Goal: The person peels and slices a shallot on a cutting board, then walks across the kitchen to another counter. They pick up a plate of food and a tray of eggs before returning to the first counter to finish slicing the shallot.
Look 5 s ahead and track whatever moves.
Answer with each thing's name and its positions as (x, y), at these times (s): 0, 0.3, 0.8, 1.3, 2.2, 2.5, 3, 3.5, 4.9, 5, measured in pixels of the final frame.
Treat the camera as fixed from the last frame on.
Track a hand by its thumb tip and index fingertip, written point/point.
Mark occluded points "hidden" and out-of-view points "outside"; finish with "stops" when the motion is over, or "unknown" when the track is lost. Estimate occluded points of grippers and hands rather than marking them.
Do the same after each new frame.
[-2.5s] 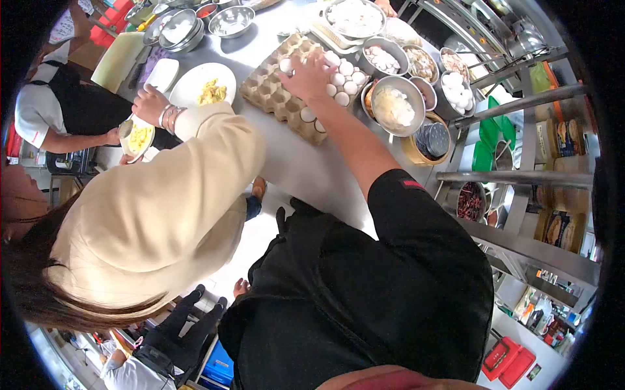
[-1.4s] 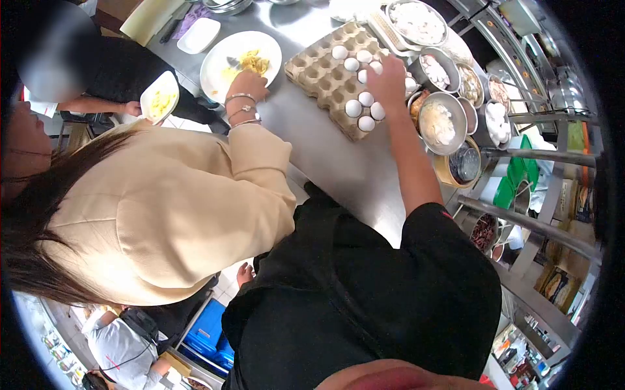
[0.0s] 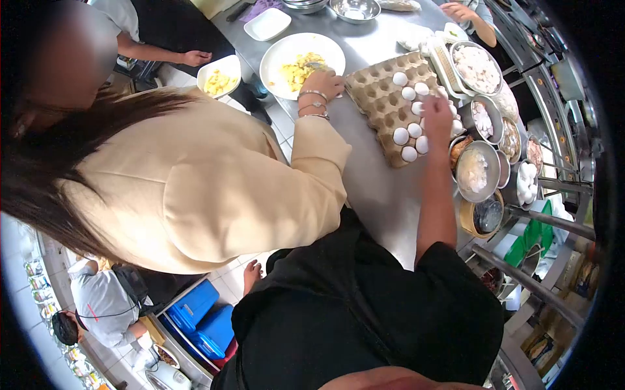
left hand: (260, 264)/(257, 260) (257, 260)/(255, 256) (256, 262)/(254, 257) (260, 279)/(259, 277) (260, 250)/(258, 246) (258, 251)/(256, 246) (252, 241)/(251, 236) (245, 249)/(245, 244) (248, 256)/(246, 255) (249, 257)/(246, 256)
right hand: (431, 98)/(434, 96) (527, 127)/(518, 115) (409, 54)/(412, 44) (334, 39)/(328, 34) (387, 41)/(390, 41) (418, 95)/(419, 90) (386, 203)/(389, 195) (369, 214)/(372, 206) (315, 43)/(307, 42) (318, 43)/(312, 41)

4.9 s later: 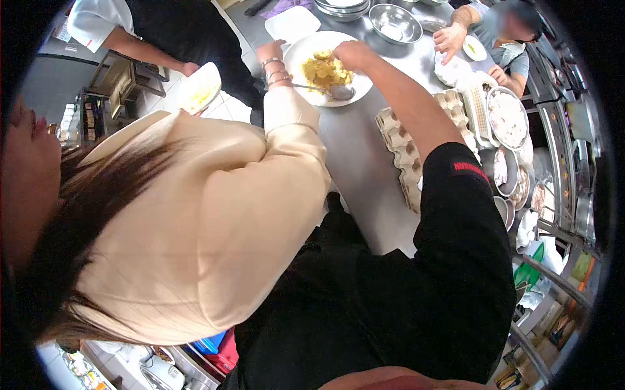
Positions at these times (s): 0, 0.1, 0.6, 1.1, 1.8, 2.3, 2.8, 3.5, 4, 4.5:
morsel of yellow scrambled egg: hidden hidden (412, 137) (355, 345) hidden hidden hidden hidden hidden hidden
left hand: (253, 271)/(250, 268) (253, 272)/(250, 268) (249, 254)/(247, 248) (251, 257)/(254, 251) (296, 309)/(299, 304) (297, 338)/(301, 334) (344, 355)/(347, 350) (380, 384)/(380, 380) (393, 389)/(393, 387) outside
right hand: (349, 61)/(340, 58) (352, 61)/(346, 57) (414, 142)/(413, 131) (353, 346)/(361, 340) outside (280, 389)/outside (283, 378)/(285, 377) (319, 384)/(319, 382) outside outside

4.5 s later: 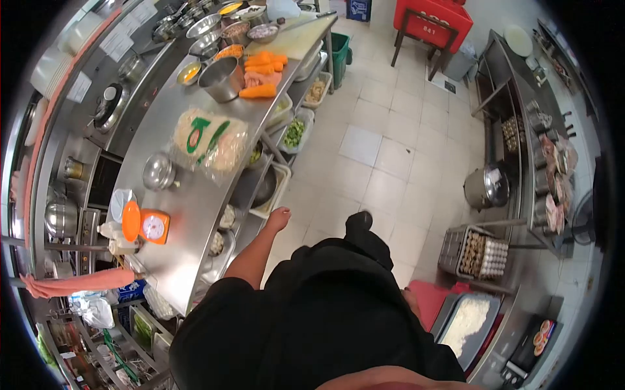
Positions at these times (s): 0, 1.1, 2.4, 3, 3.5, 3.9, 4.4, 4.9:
large kitchen knife with black handle: (309, 20) (309, 20) (318, 18) (320, 19) (313, 23) (323, 23) (324, 37) (312, 20)
purple shallot: (281, 20) (281, 20) (280, 19) (280, 15) (290, 42) stops
left hand: (289, 214)/(288, 213) (295, 29)/(292, 28) (284, 14)/(280, 12) (285, 8)/(278, 9) (293, 32)/(286, 34) (293, 33)/(286, 35) (296, 32)/(289, 33) (293, 35)/(287, 38)
right hand: (400, 288)/(401, 286) (387, 72)/(386, 68) (337, 7)/(328, 4) (337, 9)/(332, 7) (327, 12)/(326, 12) (337, 12)/(333, 12) (336, 24)/(333, 29) (325, 9)/(322, 13)

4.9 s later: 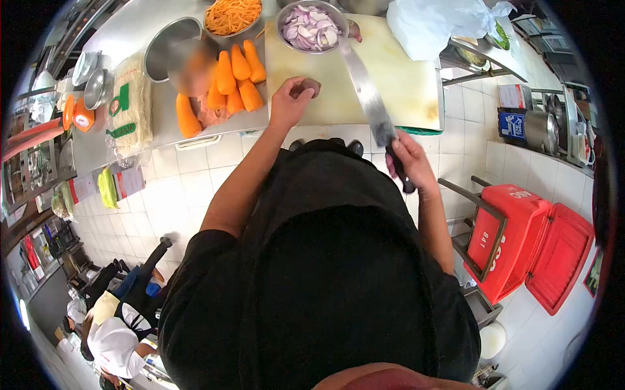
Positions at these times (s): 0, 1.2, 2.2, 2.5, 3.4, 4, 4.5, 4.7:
large kitchen knife with black handle: (375, 109) (371, 112) (355, 100) (357, 104) (368, 109) (373, 104) (395, 107) (407, 104)
purple shallot: (308, 88) (337, 88) (336, 88) (347, 94) (349, 93) (357, 87) (362, 86) (367, 85)
left hand: (311, 91)/(305, 82) (337, 89)/(330, 84) (335, 83)/(328, 78) (340, 97)/(340, 82) (342, 94)/(338, 83) (350, 90)/(343, 82) (361, 88)/(354, 76) (363, 86)/(357, 76)
right hand: (393, 142)/(383, 133) (390, 155)/(384, 125) (372, 129)/(367, 100) (373, 131)/(366, 102) (379, 137)/(378, 112) (382, 134)/(384, 107) (397, 135)/(404, 110) (410, 136)/(414, 110)

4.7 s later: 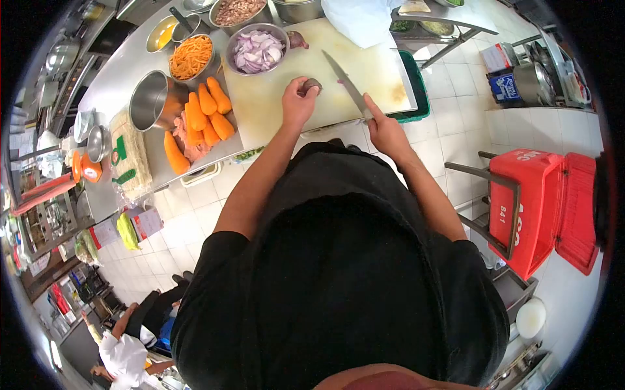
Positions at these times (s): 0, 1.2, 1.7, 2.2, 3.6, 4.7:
large kitchen knife with black handle: (353, 92) (366, 85) (357, 78) (352, 82) (388, 64) (382, 73)
purple shallot: (311, 87) (317, 82) (319, 79) (324, 85) (361, 84) (368, 105)
left hand: (315, 89)/(308, 81) (314, 76)/(312, 77) (311, 74)/(313, 78) (323, 77)/(317, 79) (353, 84)/(356, 78) (368, 107)/(364, 96)
right hand: (372, 123)/(367, 96) (400, 110)/(378, 87) (386, 95)/(364, 78) (377, 109)/(360, 88) (408, 80)/(379, 77) (396, 70)/(392, 99)

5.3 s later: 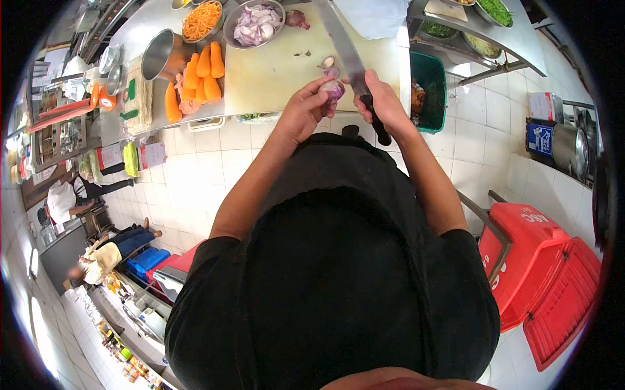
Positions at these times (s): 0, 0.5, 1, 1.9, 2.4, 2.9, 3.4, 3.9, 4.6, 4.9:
large kitchen knife with black handle: (352, 64) (340, 65) (325, 67) (259, 56) (244, 50) (242, 50) (260, 52) (260, 58) (265, 59) (284, 52)
purple shallot: (332, 91) (329, 89) (315, 86) (253, 79) (243, 74) (259, 70) (275, 70) (275, 70) (276, 78) (281, 77)
left hand: (326, 93)/(334, 79) (323, 92)/(330, 77) (308, 88)/(317, 75) (245, 77)/(259, 67) (235, 73)/(249, 62) (250, 67)/(264, 57) (268, 69)/(276, 60) (268, 69)/(276, 59) (267, 75)/(278, 66) (273, 75)/(283, 66)
right hand: (367, 72)/(351, 93) (356, 74)/(345, 90) (345, 73)/(342, 100) (265, 65)/(267, 78) (254, 62)/(255, 73) (263, 66)/(265, 63) (282, 69)/(282, 61) (282, 79)/(287, 65) (287, 73)/(285, 69) (299, 64)/(302, 85)

